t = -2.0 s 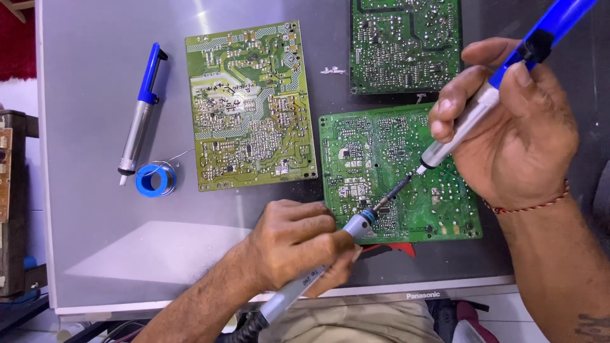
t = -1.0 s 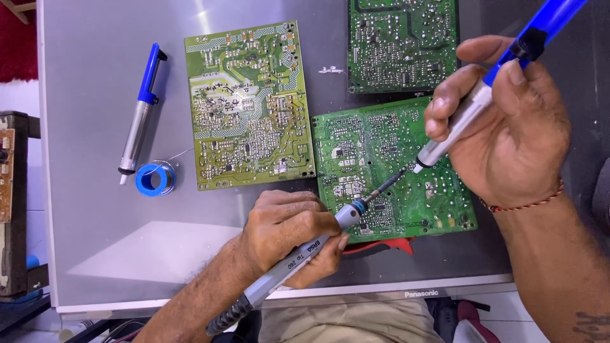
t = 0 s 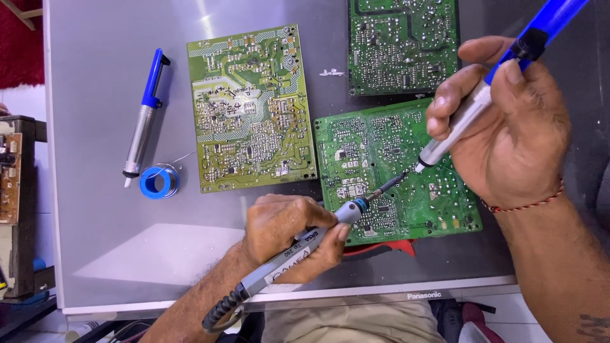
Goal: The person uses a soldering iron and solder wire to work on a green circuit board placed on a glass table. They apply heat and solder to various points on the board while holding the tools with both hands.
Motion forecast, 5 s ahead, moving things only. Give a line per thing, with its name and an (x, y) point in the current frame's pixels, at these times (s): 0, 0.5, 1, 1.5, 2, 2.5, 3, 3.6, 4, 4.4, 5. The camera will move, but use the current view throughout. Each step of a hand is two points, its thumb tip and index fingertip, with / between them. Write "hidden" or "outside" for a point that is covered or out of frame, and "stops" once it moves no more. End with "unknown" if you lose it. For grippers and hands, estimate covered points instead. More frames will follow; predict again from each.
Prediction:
grey soldering iron: (313, 237) (305, 221) (325, 247) (334, 245) (326, 235) (314, 221) (306, 205) (300, 200) (300, 199) (307, 206) (306, 204)
blue and silver desoldering pump: (485, 91) (487, 89) (495, 80) (505, 76) (504, 79) (503, 79) (502, 80) (501, 80) (499, 80) (495, 81) (504, 79)
left hand: (343, 224)/(327, 228) (338, 204)/(320, 213) (354, 242)/(350, 238) (364, 261)/(371, 234) (354, 233)/(356, 221) (340, 212)/(345, 207) (331, 194)/(338, 193) (324, 186)/(333, 189) (322, 185)/(332, 188) (330, 194)/(339, 194) (329, 192)/(337, 192)
right hand: (505, 69)/(464, 52) (503, 70)/(464, 52) (507, 67)/(464, 54) (523, 59)/(476, 47) (526, 59)/(477, 44) (526, 57)/(477, 44) (525, 58)/(477, 45) (521, 59)/(477, 45) (520, 59)/(476, 46) (518, 59)/(472, 47) (526, 56)/(481, 43)

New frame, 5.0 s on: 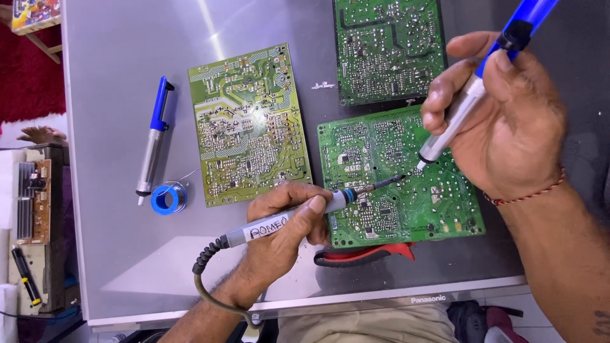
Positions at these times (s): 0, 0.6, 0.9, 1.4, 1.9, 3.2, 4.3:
grey soldering iron: (299, 212) (301, 215) (301, 216) (305, 202) (305, 203) (307, 207) (308, 209)
blue and silver desoldering pump: (478, 82) (484, 77) (494, 72) (506, 64) (498, 67) (490, 68) (489, 69)
left hand: (319, 200)/(330, 200) (324, 204)/(332, 202) (325, 206)/(333, 203) (327, 188)/(334, 184) (326, 187)/(335, 185) (328, 194)/(336, 188) (329, 195)/(336, 190)
right hand: (494, 59)/(453, 49) (504, 53)/(461, 43) (512, 46)/(477, 31) (527, 38)/(502, 18) (520, 42)/(494, 20) (513, 44)/(486, 23) (511, 46)/(482, 25)

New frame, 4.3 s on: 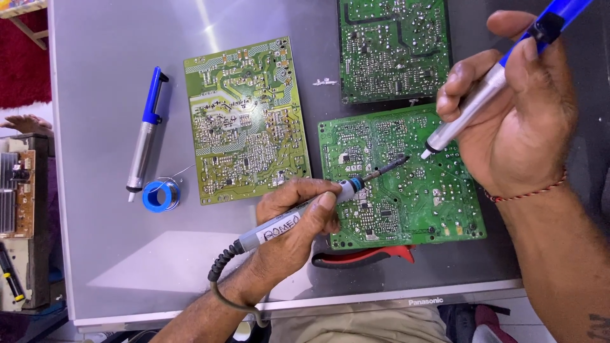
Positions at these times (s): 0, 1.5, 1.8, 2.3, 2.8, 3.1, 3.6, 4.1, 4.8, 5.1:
blue and silver desoldering pump: (499, 71) (495, 73) (498, 71) (498, 71) (496, 72) (499, 71) (508, 67) (531, 72) (525, 90) (519, 84)
right hand: (525, 48)/(494, 25) (519, 49)/(491, 28) (525, 49)/(496, 27) (523, 49)/(496, 27) (521, 51)/(493, 26) (524, 48)/(493, 24) (539, 40)/(505, 21) (562, 40)/(522, 51) (547, 34)/(516, 89) (540, 29)/(506, 86)

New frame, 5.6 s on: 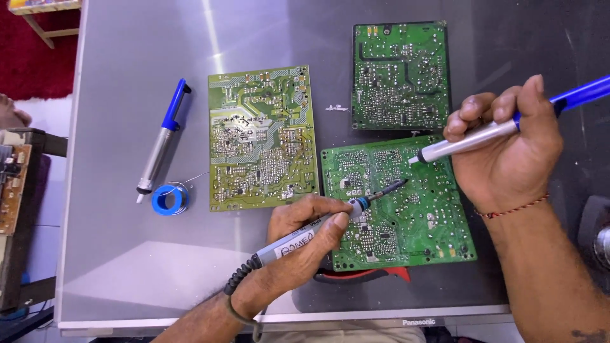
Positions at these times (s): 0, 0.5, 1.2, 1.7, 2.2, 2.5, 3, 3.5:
blue and silver desoldering pump: (510, 126) (533, 98) (520, 103) (515, 105) (512, 105) (513, 104) (512, 106) (501, 115)
left hand: (343, 217)/(350, 211) (342, 215)/(348, 210) (333, 213)/(339, 208) (332, 212)/(338, 207) (334, 213)/(338, 209) stops
right hand: (534, 80)/(498, 117) (558, 81)/(529, 68) (524, 88)/(517, 68) (520, 91)/(513, 73) (521, 88)/(510, 72) (523, 88)/(507, 73) (529, 87)/(507, 73) (517, 98)/(501, 76)

